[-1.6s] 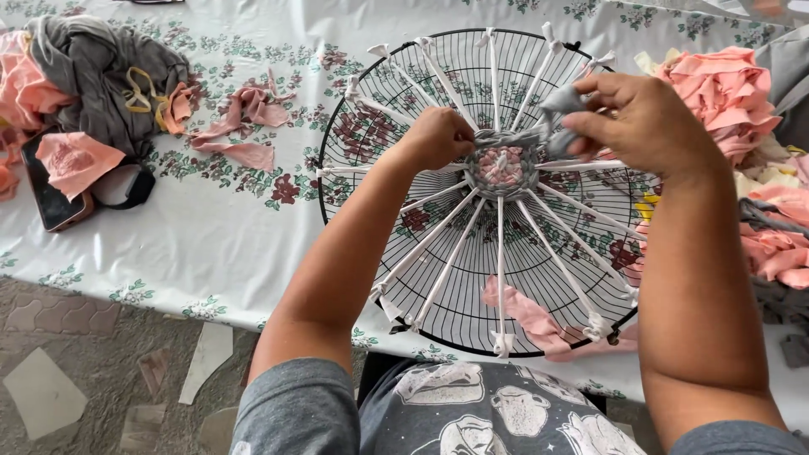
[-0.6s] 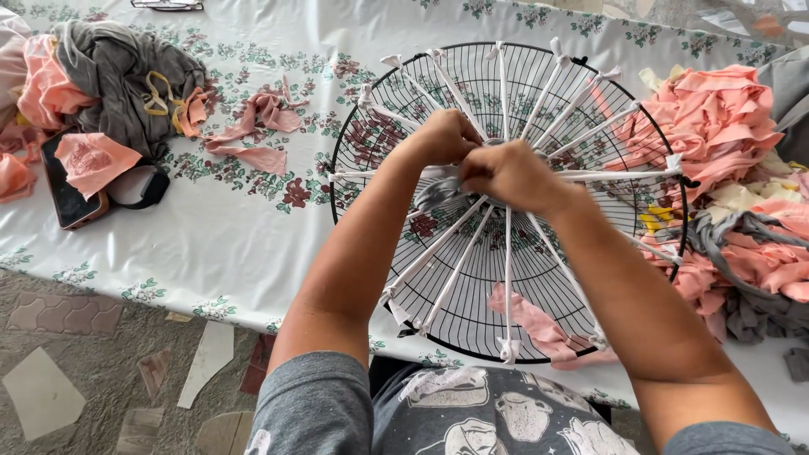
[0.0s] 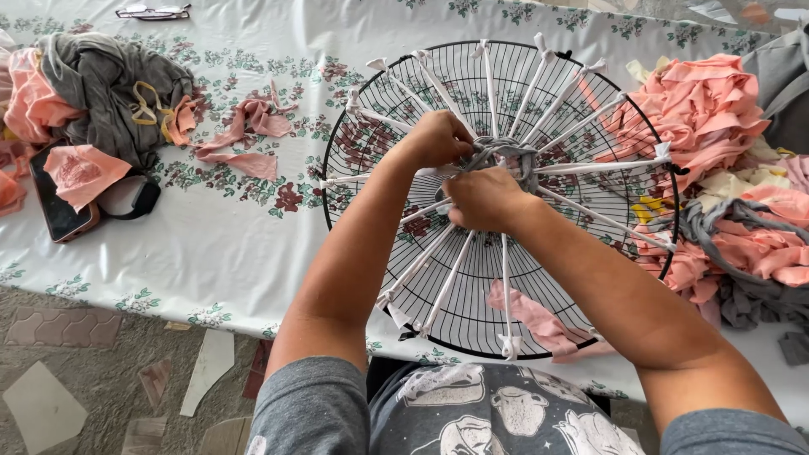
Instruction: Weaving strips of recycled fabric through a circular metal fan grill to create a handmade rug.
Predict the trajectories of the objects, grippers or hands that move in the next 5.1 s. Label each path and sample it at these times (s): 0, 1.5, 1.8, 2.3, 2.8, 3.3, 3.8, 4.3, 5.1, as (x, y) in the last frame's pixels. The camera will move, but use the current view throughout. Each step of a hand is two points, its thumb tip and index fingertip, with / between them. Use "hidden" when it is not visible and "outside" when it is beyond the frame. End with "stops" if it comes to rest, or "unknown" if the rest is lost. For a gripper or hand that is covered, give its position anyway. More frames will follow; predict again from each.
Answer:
long gray fabric weaving strip: (487, 155) (529, 147) (485, 164) (591, 183) (494, 181) (560, 188) (549, 207) (599, 203) (598, 204)
left hand: (469, 151)/(473, 147) (470, 162)/(474, 158) (470, 162)/(474, 157) (470, 167)/(477, 157) (472, 172)/(476, 167) (469, 171)/(475, 165) (470, 172)/(474, 168) (476, 179)/(480, 170) (475, 192)/(474, 187)
right hand: (457, 212)/(460, 199) (559, 120)/(554, 113) (506, 176)/(502, 152) (651, 186)/(641, 182) (511, 199)/(511, 177) (599, 186)/(598, 193) (537, 191)/(544, 180) (504, 206)/(510, 207) (500, 199)/(500, 204)

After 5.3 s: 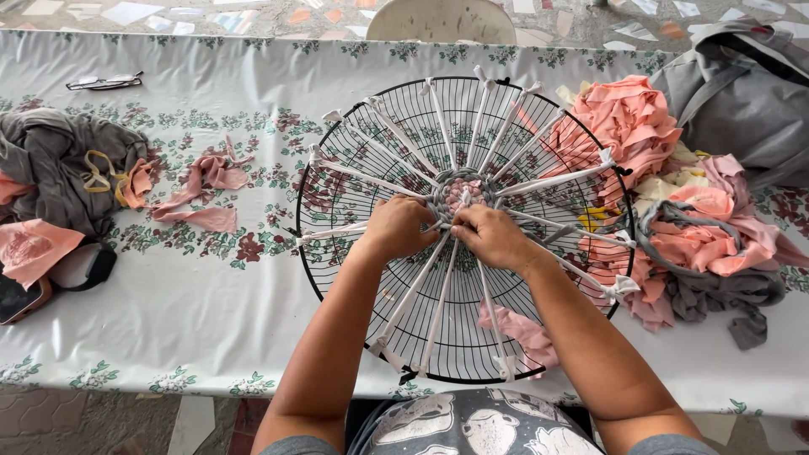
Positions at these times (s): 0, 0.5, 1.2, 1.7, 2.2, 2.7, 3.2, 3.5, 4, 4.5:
long gray fabric weaving strip: (544, 227) (542, 227) (458, 223) (466, 229) (510, 233) (540, 216) (466, 205) (444, 227) (448, 229) (446, 237)
right hand: (455, 231)/(457, 232) (456, 245)/(463, 251) (477, 224)/(480, 237) (491, 236)/(482, 241) (449, 265)/(450, 280) (596, 214)/(582, 205) (492, 188)/(476, 171) (444, 254)/(438, 252) (458, 278)/(464, 278) (461, 246)/(455, 246)

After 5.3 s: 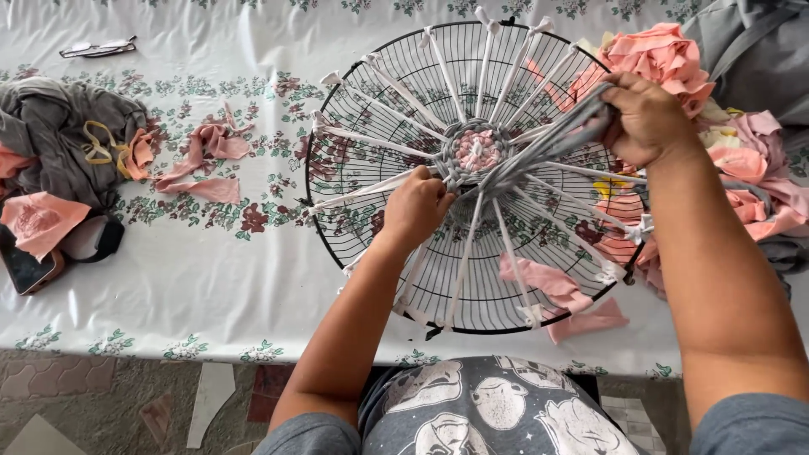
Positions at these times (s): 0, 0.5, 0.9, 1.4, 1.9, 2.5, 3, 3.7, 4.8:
round black wire fan grill with white fabric spokes: (477, 171) (474, 178) (476, 178) (474, 180) (475, 179) (476, 181) (476, 178) (472, 180) (468, 189)
long gray fabric weaving strip: (550, 145) (601, 131) (496, 195) (539, 167) (475, 187) (485, 194) (500, 192) (572, 150) (580, 149)
left hand: (449, 198)/(439, 200) (445, 203)/(434, 204) (449, 203)/(439, 204) (447, 202)/(436, 205) (447, 204)/(440, 207) (447, 205)/(440, 207) (449, 205)/(441, 207) (433, 177)/(435, 179) (428, 160)/(433, 154)
right hand: (601, 92)/(601, 84) outside/(749, 1) (518, 167)/(525, 152) (628, 124)/(618, 116) (492, 192)/(494, 179) (507, 189)/(503, 159) (536, 162)/(530, 138) (486, 197)/(481, 194) (492, 203)/(490, 204)

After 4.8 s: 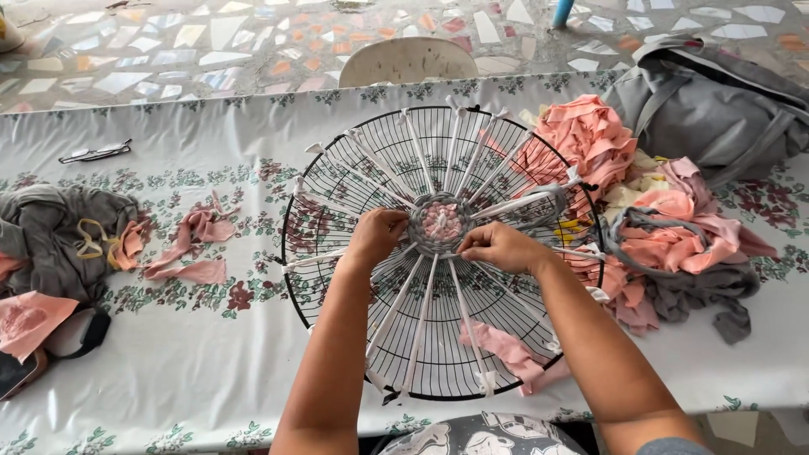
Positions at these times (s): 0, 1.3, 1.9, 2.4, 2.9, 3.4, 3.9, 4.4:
round black wire fan grill with white fabric spokes: (442, 246) (454, 233) stops
long gray fabric weaving strip: (537, 206) (499, 286) (493, 287) (492, 280) (440, 271) (541, 239) (512, 249) (477, 209)
left hand: (405, 223)/(409, 216) (420, 258)/(414, 249) (414, 246)/(418, 245) (426, 258)/(422, 253) (432, 254)/(424, 256) (424, 254)/(413, 256) stops
right hand: (465, 258)/(463, 260) (452, 256)/(442, 252) (461, 265)/(453, 268) (481, 262)/(473, 262) (454, 288)/(449, 286) (613, 223)/(599, 219) (545, 248)/(551, 246) (495, 213)/(480, 198)

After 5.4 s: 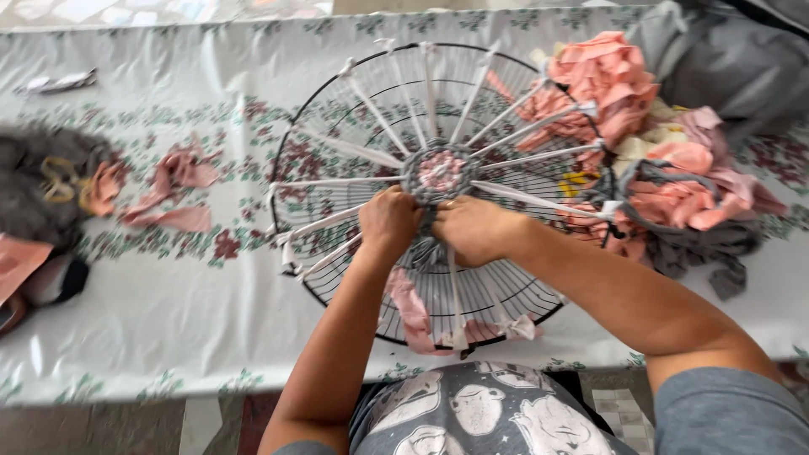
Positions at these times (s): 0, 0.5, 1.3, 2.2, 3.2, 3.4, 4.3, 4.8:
long gray fabric weaving strip: (427, 243) (441, 243) (492, 164) (511, 166) (523, 169) (524, 172) (523, 171) (519, 166)
left hand: (419, 214)/(411, 213) (417, 213)/(408, 213) (417, 209)/(407, 209) (413, 203)/(414, 208) (429, 139)/(426, 140) (432, 142)/(431, 143) (418, 146)/(423, 143) (436, 153)/(446, 128)
right hand: (458, 247)/(448, 235) (455, 210)/(444, 215) (460, 220)/(458, 201) (448, 200)/(450, 194) (472, 198)/(461, 177) (471, 196)/(460, 177) (479, 188)/(478, 185) (473, 204)/(472, 197)

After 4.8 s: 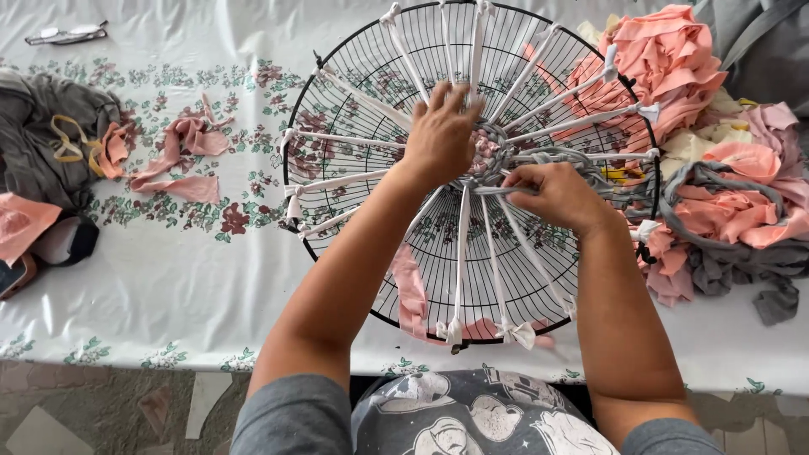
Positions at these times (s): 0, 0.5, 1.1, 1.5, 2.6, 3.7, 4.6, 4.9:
long gray fabric weaving strip: (562, 162) (568, 160) (606, 163) (518, 190) (515, 196) (546, 155) (525, 170) (562, 138)
left hand: (471, 141)/(484, 114) (484, 182)/(479, 183) (483, 184)/(483, 175) (485, 183)/(486, 179) (489, 188)/(489, 183) (487, 186)/(487, 182) (494, 190)/(489, 185) (495, 192)/(486, 187)
right hand: (507, 200)/(506, 190) (610, 163)/(598, 145) (641, 144)/(637, 117) (506, 218)/(500, 211) (530, 208)/(526, 194) (581, 154)/(581, 144) (560, 141)/(556, 129) (629, 98)/(622, 73)

